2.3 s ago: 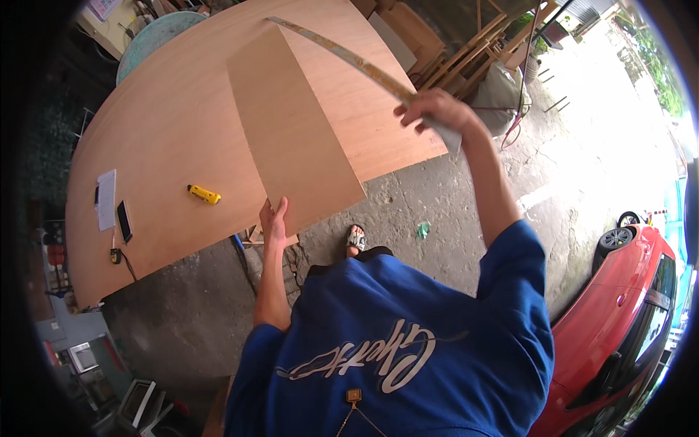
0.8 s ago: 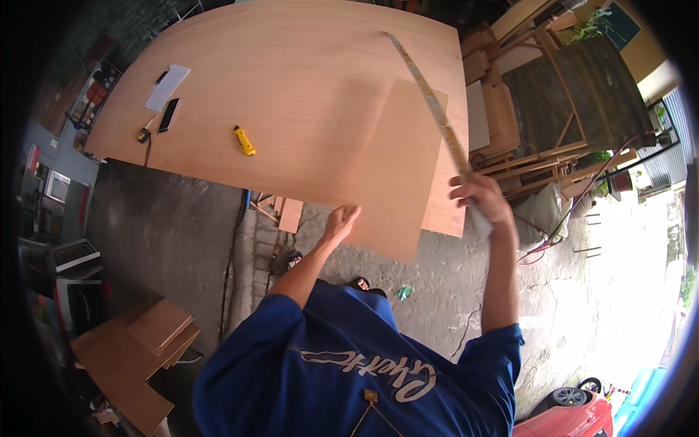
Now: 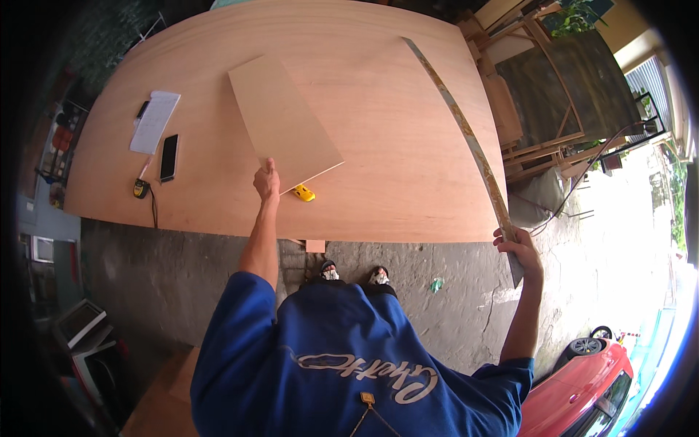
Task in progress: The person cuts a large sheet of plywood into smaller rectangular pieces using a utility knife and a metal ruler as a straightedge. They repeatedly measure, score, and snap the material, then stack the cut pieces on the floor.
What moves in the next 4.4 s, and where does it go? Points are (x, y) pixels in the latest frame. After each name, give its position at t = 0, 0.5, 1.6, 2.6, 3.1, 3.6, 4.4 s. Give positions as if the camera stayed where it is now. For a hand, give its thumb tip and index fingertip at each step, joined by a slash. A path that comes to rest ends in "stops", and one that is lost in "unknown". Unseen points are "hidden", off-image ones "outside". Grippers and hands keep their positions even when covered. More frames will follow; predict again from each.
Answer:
small rectangular plywood piece: (283, 120) (301, 122) (371, 179) (219, 178) (224, 133) (293, 125) (450, 178)
long rusty metal ruler: (470, 137) (476, 129) (502, 138) (456, 145) (452, 145) (460, 146) (387, 123)
yellow utility knife: (304, 193) (304, 193) (304, 193) (304, 193) (304, 193) (296, 186) (284, 176)
left hand: (270, 156)/(268, 170) (284, 159)/(280, 165) (346, 246)/(343, 255) (202, 245)/(209, 266) (199, 203)/(207, 215) (247, 184)/(249, 203) (312, 183)/(295, 171)
right hand: (499, 246)/(497, 234) (512, 241)/(510, 229) (542, 233)/(535, 219) (476, 258)/(477, 252) (467, 242)/(472, 246) (472, 244)/(476, 248) (404, 233)/(412, 231)

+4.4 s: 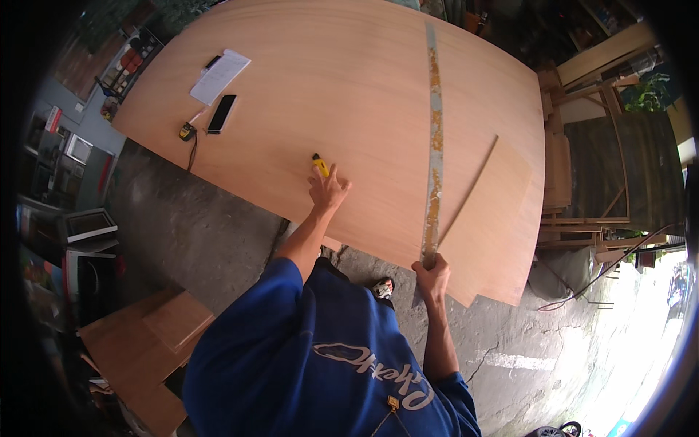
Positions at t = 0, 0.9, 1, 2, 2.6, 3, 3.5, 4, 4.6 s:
small rectangular plywood piece: (486, 219) (486, 219) (486, 219) (485, 206) (478, 208) (478, 208) (478, 208) (478, 208) (437, 179)
long rusty metal ruler: (437, 147) (293, 98) stops
yellow utility knife: (321, 166) (241, 135) stops
left hand: (347, 182)/(335, 165) (293, 242)/(302, 235) (295, 273)/(307, 270) (439, 250)/(441, 229) (518, 328)/(515, 325) (535, 317)/(532, 314) (443, 362)/(431, 363) (448, 267)/(427, 254) (400, 237)/(384, 222)
right hand: (417, 262)/(425, 262) (434, 286)/(435, 297) (442, 291)/(438, 297) (480, 315)/(479, 310) (537, 312)/(527, 308) (545, 307)/(532, 305) (540, 273)/(540, 270) (490, 254)/(488, 246) (455, 218)/(452, 218)

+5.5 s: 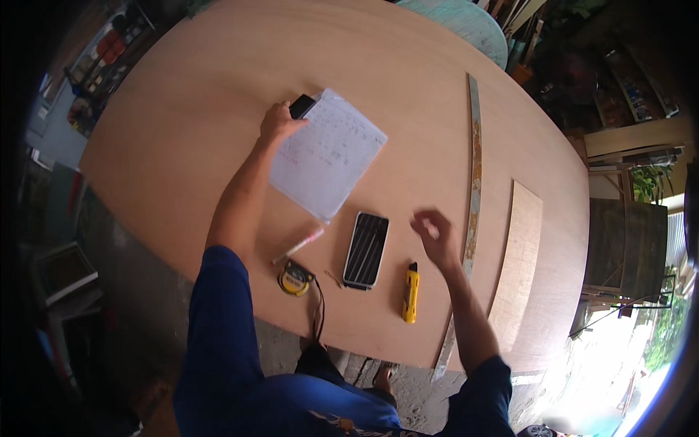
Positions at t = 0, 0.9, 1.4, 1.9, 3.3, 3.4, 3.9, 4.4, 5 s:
white lined notepad: (328, 153) (572, 210) (507, 323) stops
small black rectangular device: (301, 106) (353, 263) outside outside (382, 381) (399, 346) (406, 251) (429, 240) (447, 257)
yellow and black tape measure: (294, 279) (294, 279) (294, 279) (294, 279) (473, 373) (495, 380) (498, 408) (475, 419) (485, 407)
white pen with red cap: (299, 245) (299, 245) (299, 245) (299, 245) (481, 360) (506, 365) (506, 396) (486, 407) (493, 395)
left hand: (301, 123)/(285, 106) (257, 256)/(234, 173) outside unknown
right hand: (412, 223)/(416, 216) (611, 212)/(618, 196) (547, 291)/(556, 279) (364, 314)/(363, 289) (460, 381)/(472, 356) (485, 382)/(494, 365) (492, 408)/(494, 398) (471, 419)/(473, 412) (482, 409)/(480, 401)

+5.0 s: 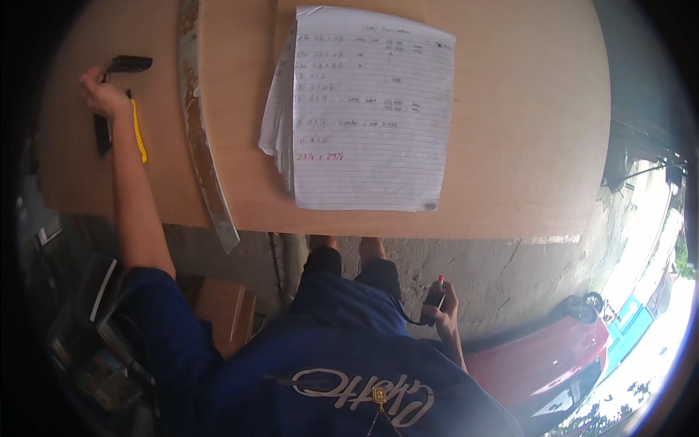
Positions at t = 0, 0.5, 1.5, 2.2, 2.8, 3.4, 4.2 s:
yellow and black tape measure: (434, 303) (409, 296) hidden hidden (391, 276) (398, 276) (329, 277)
white pen with red cap: (441, 283) (421, 277) (395, 151) (348, 110) (416, 261) (426, 258) (512, 248)
left hand: (84, 80)/(97, 68) (409, 339)/(393, 288) (309, 299)/(301, 291) (319, 266)/(314, 265) (398, 288)/(399, 252) (407, 290)/(404, 250) (337, 280)/(335, 269)
right hand: (424, 308)/(434, 285) (395, 316)/(411, 274) (399, 161)/(410, 105) (347, 120)/(357, 62) (416, 285)/(409, 272) (411, 277)/(412, 264) (495, 266)/(497, 255)

